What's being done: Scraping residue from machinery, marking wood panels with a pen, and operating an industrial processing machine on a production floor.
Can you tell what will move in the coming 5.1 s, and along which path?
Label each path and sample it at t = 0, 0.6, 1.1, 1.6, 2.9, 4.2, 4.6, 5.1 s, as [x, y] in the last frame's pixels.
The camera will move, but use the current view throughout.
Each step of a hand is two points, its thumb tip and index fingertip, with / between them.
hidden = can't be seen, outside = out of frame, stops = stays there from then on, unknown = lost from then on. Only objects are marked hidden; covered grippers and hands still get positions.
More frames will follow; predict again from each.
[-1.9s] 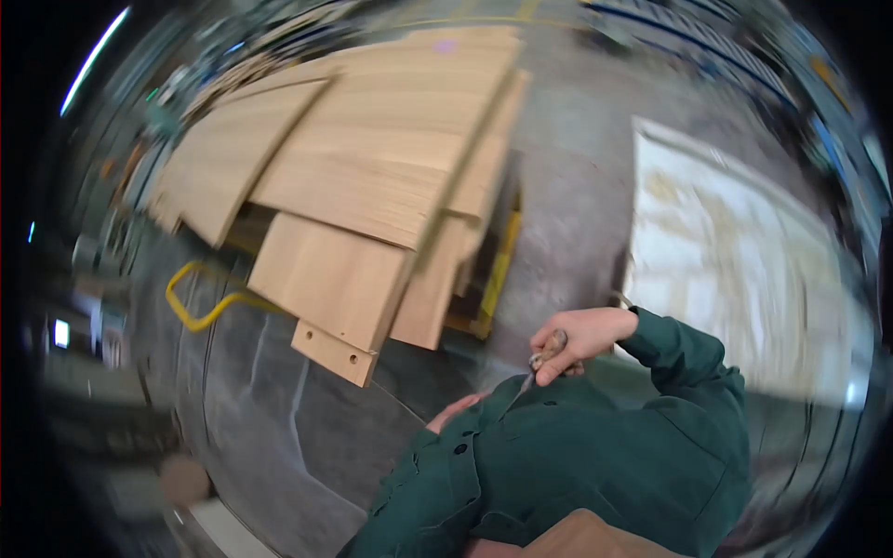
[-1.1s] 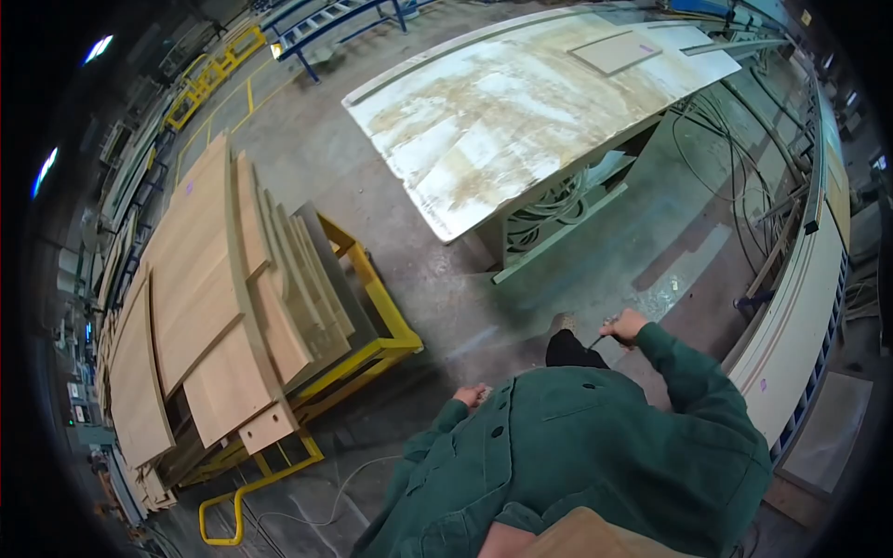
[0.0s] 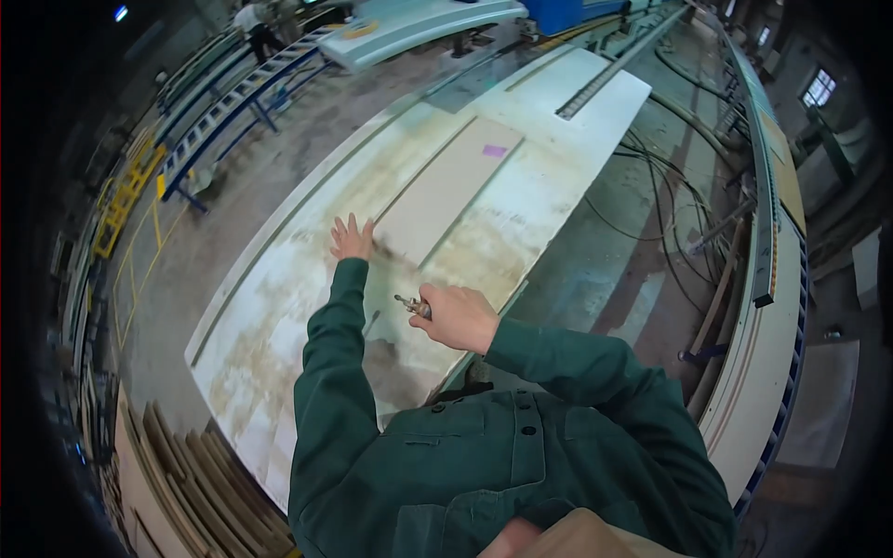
metal air blow gun with hose: [417, 307] [494, 178] [592, 104] [646, 128] [625, 13] outside outside outside
left hand: [371, 226]/[349, 217] [404, 197]/[396, 191] [416, 206]/[398, 195] [543, 178]/[530, 155] [585, 163]/[580, 152] outside outside outside
right hand: [418, 322]/[434, 308] [497, 185]/[503, 175] [591, 113]/[599, 113] [643, 130]/[651, 135] [617, 11]/[622, 15] outside/[574, 0] outside outside

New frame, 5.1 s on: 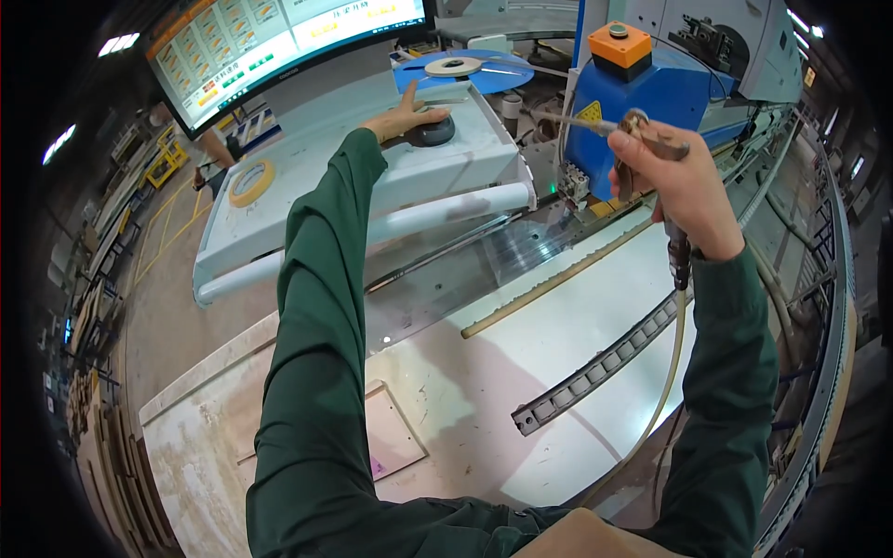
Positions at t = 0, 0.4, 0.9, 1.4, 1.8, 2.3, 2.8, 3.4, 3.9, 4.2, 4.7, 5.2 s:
metal air blow gun with hose: [635, 135] [603, 139] [637, 197] [451, 155] [350, 169] [335, 31] hidden hidden hidden [825, 119] [679, 544] outside
left hand: [446, 112]/[413, 85] [446, 118]/[414, 89] [451, 115]/[417, 86] [283, 175]/[261, 173] [287, 171]/[268, 172] [283, 188]/[272, 184] [275, 181]/[258, 186] [272, 175]/[253, 181] [270, 178]/[251, 180] [237, 184]/[233, 178] [404, 476]/[424, 473] [507, 547]/[513, 548]
right hand: [613, 136]/[618, 156] [583, 151]/[598, 170] [622, 224]/[631, 226] [439, 180]/[465, 194] [328, 198]/[375, 211] [290, 76]/[341, 98] unknown

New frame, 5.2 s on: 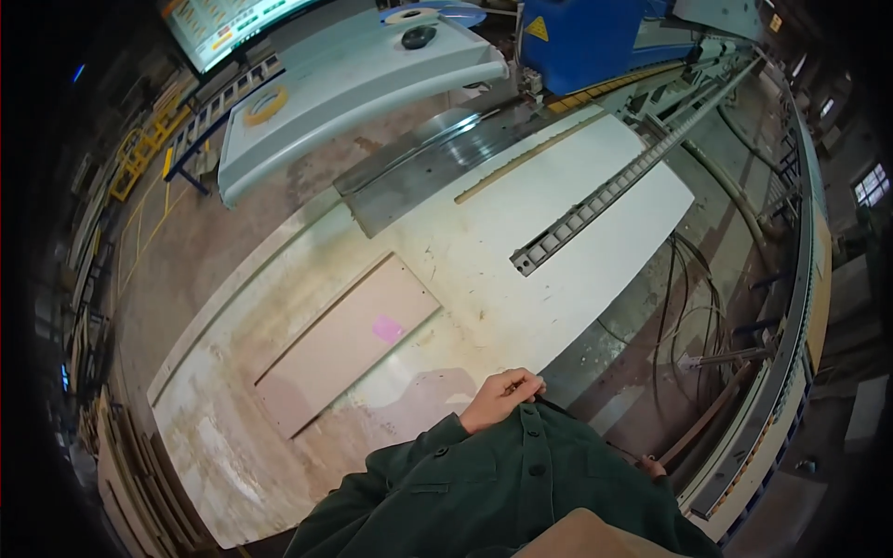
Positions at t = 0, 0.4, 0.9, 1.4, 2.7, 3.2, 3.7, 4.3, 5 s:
metal air blow gun with hose: [646, 462] [650, 449] [656, 432] [661, 414] outside hidden hidden hidden outside
left hand: [534, 384]/[540, 389] [499, 398]/[506, 399] [417, 466]/[418, 462] [400, 453]/[403, 448] [633, 424]/[624, 422] [631, 529]/[635, 523] outside outside outside
right hand: [641, 455]/[638, 460] [644, 442]/[642, 446] [645, 472]/[644, 476] [654, 408]/[658, 420] outside unknown

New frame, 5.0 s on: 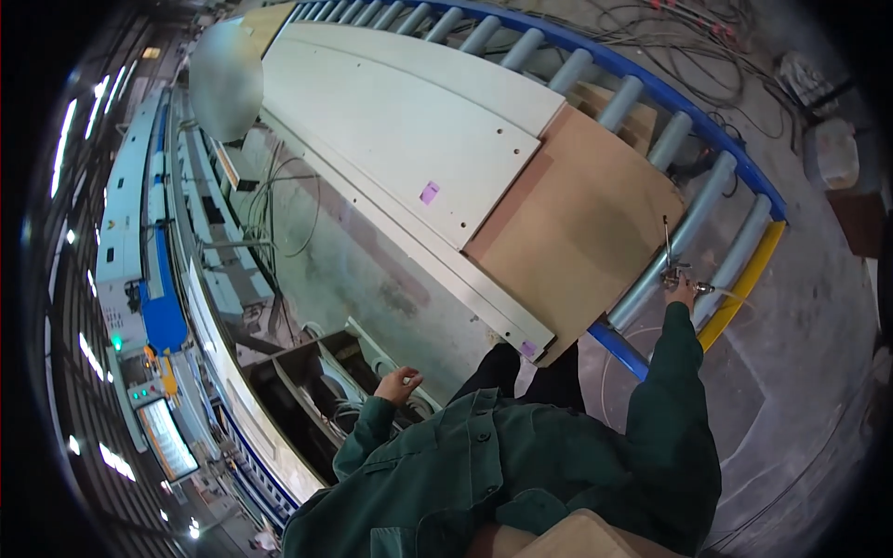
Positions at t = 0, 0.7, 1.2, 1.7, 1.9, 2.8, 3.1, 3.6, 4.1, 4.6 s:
left hand: [421, 378]/[416, 374] [439, 425]/[440, 429] [358, 433]/[365, 437] [286, 429]/[289, 430] [275, 421]/[279, 423] [266, 386]/[267, 385] [267, 390]/[266, 386] stops
right hand: [666, 291]/[681, 273] [665, 248]/[674, 241] [431, 242]/[426, 227] [213, 298]/[213, 297] [180, 347]/[181, 346] [185, 403]/[175, 390] [188, 402]/[176, 390] [187, 397]/[183, 391] stops

